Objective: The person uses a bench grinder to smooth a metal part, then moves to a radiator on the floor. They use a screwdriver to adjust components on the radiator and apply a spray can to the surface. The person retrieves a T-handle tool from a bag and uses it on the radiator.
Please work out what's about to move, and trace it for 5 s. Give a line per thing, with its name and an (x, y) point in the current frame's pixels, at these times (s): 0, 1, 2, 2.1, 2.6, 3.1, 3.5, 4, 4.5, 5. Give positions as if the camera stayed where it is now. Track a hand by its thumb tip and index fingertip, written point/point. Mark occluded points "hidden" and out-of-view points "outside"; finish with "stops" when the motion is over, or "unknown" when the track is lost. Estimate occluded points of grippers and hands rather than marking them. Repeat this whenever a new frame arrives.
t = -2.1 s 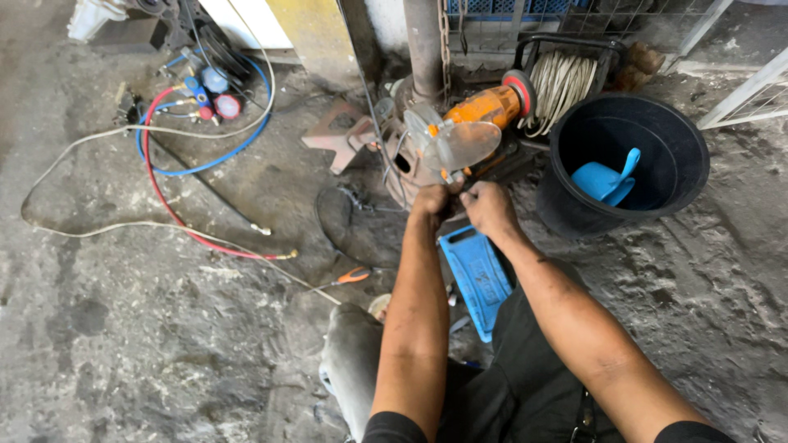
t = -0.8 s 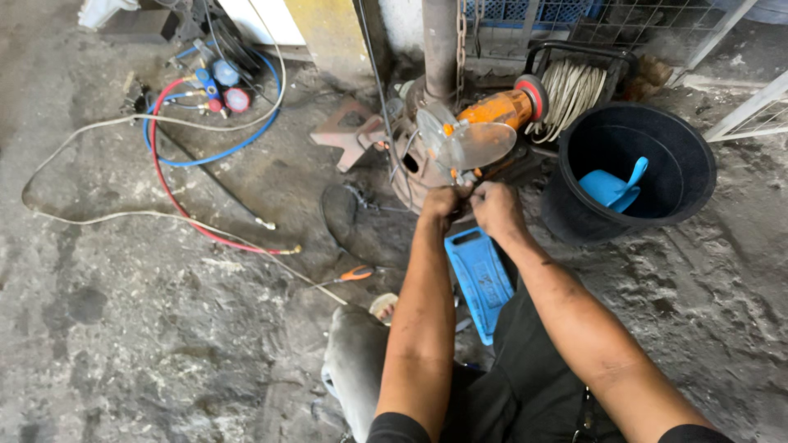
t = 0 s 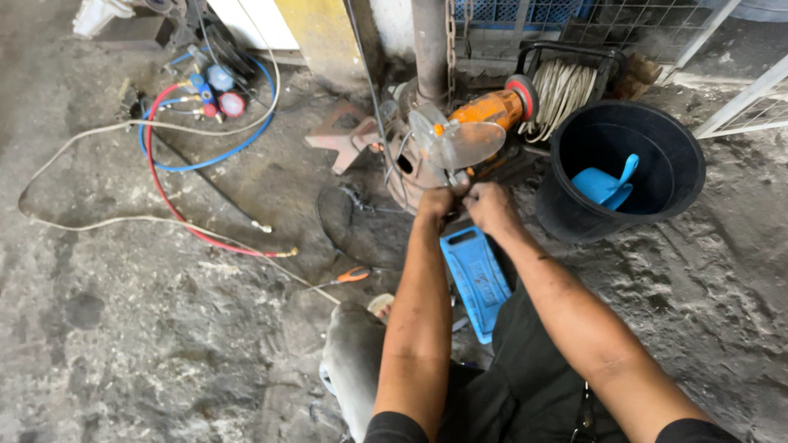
thin metal rod tool: (461, 192) hidden (478, 184) stops
left hand: (467, 181)/(464, 193) (736, 375)/(736, 319) (475, 178)/(484, 182) (476, 178)/(485, 183) (478, 175)/(486, 182) (482, 176)/(487, 181) (483, 171)/(488, 176) stops
right hand: (464, 199)/(471, 198) (571, 111)/(570, 113) (480, 189)/(487, 188) (481, 187)/(487, 186) (478, 186)/(483, 190) (478, 194)/(489, 186) (481, 188)/(489, 186) stops

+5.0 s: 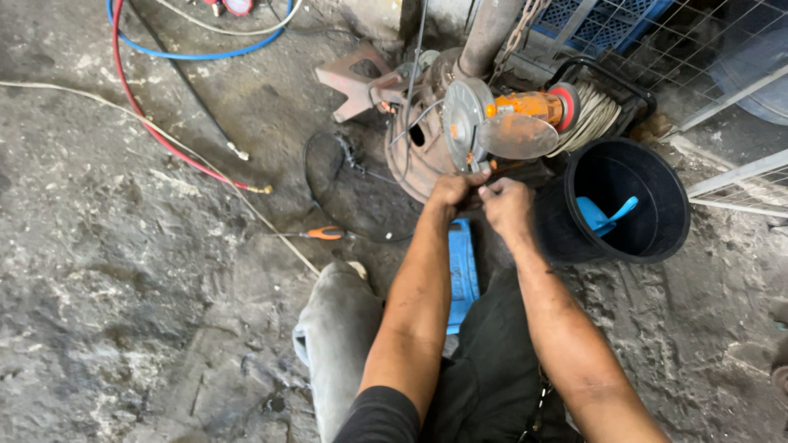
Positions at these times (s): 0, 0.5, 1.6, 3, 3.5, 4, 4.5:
left hand: (489, 169)/(487, 179) (490, 166)/(489, 180) (491, 168)/(485, 182) (494, 163)/(489, 180) (492, 162)/(488, 178) (425, 200)/(424, 213) (400, 212)/(386, 230)
right hand: (479, 186)/(487, 192) (479, 180)/(480, 190) (480, 181)/(486, 184) (477, 180)/(485, 183) (476, 174)/(480, 184) (502, 176)/(505, 198) (505, 152)/(518, 171)

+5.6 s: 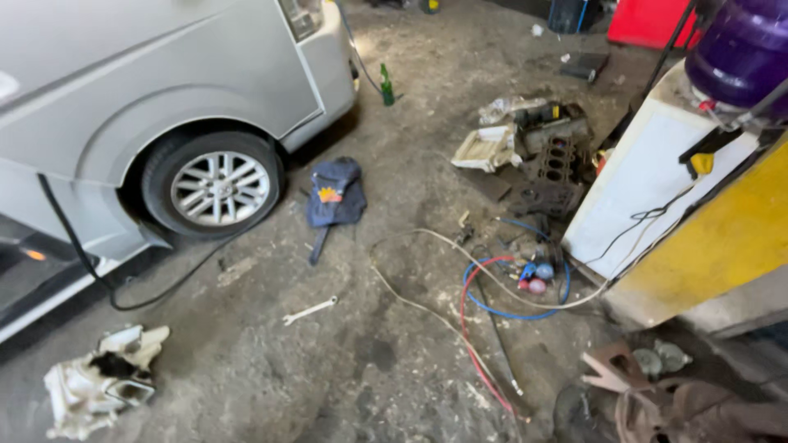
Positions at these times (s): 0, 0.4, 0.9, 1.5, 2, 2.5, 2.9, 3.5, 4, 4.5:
thin metal rod tool: hidden (431, 294) (373, 164) (384, 70) (413, 9) outside outside outside (564, 11) (573, 27)
left hand: (415, 420)/(413, 435) (400, 287)/(397, 299) (374, 168)/(376, 177) (383, 69)/(389, 83) (376, 46)/(382, 58) outside outside outside (549, 6)/(547, 11) (571, 14)/(580, 8)
right hand: (584, 412)/(594, 420) (424, 305)/(427, 292) (378, 169)/(381, 166) (375, 83)/(373, 70) (410, 9)/(410, 7) outside outside outside (562, 8)/(564, 12) (571, 24)/(572, 27)

